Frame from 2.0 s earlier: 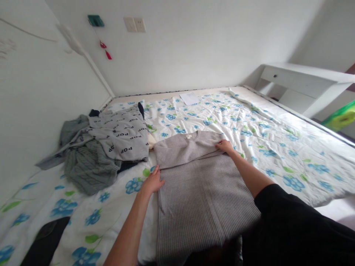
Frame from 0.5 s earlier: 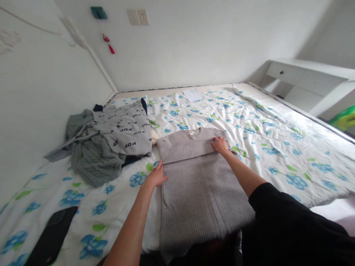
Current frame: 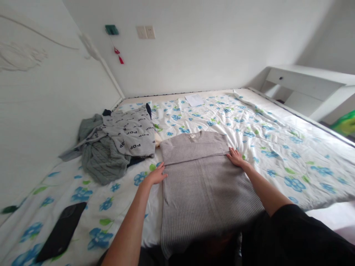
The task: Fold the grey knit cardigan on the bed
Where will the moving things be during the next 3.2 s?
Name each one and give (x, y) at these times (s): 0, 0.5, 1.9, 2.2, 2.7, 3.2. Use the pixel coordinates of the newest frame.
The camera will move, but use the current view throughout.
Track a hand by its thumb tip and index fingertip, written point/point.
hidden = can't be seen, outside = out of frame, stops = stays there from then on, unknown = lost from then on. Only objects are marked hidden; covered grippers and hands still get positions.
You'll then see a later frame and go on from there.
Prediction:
left hand: (166, 175)/(166, 169) (175, 185)/(165, 188) unknown
right hand: (227, 154)/(228, 148) (240, 175)/(245, 177) (245, 185)/(252, 187) (236, 170)/(236, 163) (212, 168)/(212, 159) (230, 167)/(230, 158)

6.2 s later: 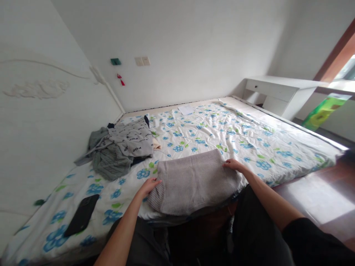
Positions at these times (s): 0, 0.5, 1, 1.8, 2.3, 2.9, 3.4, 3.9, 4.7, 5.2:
grey ribbed knit cardigan: (192, 181) (193, 182) (193, 176) (193, 175) (194, 175) (194, 175) (193, 174) (192, 178) (193, 180) (194, 183)
left hand: (165, 182)/(161, 182) (167, 177)/(164, 178) (165, 176)/(162, 175) (170, 210)/(170, 204) (175, 218)/(180, 212) (182, 206)/(185, 200) (189, 203)/(190, 202) (172, 179)/(172, 178) (165, 163)/(163, 164) unknown
right hand: (221, 167)/(226, 168) (218, 165)/(221, 165) (218, 163)/(222, 163) (232, 187)/(234, 184) (233, 196)/(231, 195) (220, 189)/(212, 185) (214, 201)/(210, 197) (211, 196)/(210, 196) (214, 153)/(216, 156) (216, 154)/(217, 154)

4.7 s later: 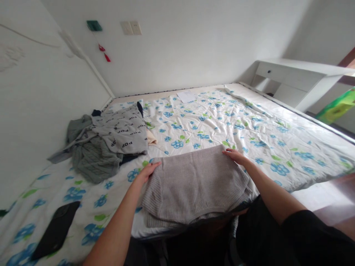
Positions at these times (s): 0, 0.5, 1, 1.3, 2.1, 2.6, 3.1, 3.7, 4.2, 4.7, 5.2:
grey ribbed knit cardigan: (195, 183) (195, 184) (195, 184) (196, 184) (195, 184) (197, 182) (195, 182) (195, 183) (195, 182) (194, 180) (195, 176)
right hand: (220, 152)/(222, 154) (222, 151)/(222, 151) (201, 152)/(202, 142) (167, 171)/(165, 162) (218, 150)/(218, 145) (222, 147)/(224, 147) (197, 151)/(198, 142) (195, 160)/(193, 153) (220, 148)/(224, 143) (221, 146)/(223, 146) (223, 150)/(226, 152)

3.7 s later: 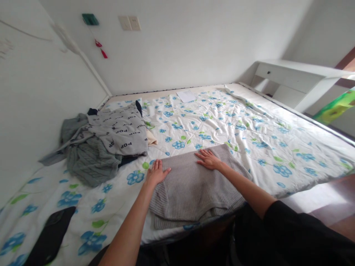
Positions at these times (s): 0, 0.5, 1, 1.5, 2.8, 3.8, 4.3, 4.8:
grey ribbed knit cardigan: (197, 184) (197, 183) (196, 181) (197, 177) (199, 179) (200, 177) (200, 176) (197, 177)
left hand: (169, 168)/(161, 160) (158, 162)/(155, 158) (160, 158)/(159, 158) unknown
right hand: (197, 161)/(195, 153) (222, 148)/(225, 143) (224, 146)/(225, 146) (226, 150)/(228, 152) (241, 175)/(242, 169) (235, 201)/(230, 200) (230, 200)/(231, 200) (229, 198)/(229, 200)

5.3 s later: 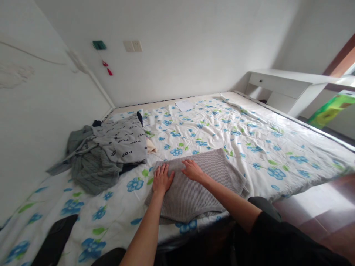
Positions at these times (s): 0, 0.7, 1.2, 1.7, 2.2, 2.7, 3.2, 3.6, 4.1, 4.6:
left hand: (172, 171)/(168, 164) (171, 171)/(168, 164) (171, 172)/(167, 164) (171, 171)/(168, 164) (171, 171)/(167, 165) (165, 165)/(163, 160) (165, 166)/(159, 160) stops
right hand: (181, 169)/(180, 161) (207, 160)/(207, 153) (219, 153)/(224, 146) (220, 151)/(224, 154) (220, 157)/(225, 159) (221, 157)/(225, 155) (175, 159)/(175, 157) (189, 161)/(192, 158) (215, 152)/(221, 150) (219, 151)/(223, 153)

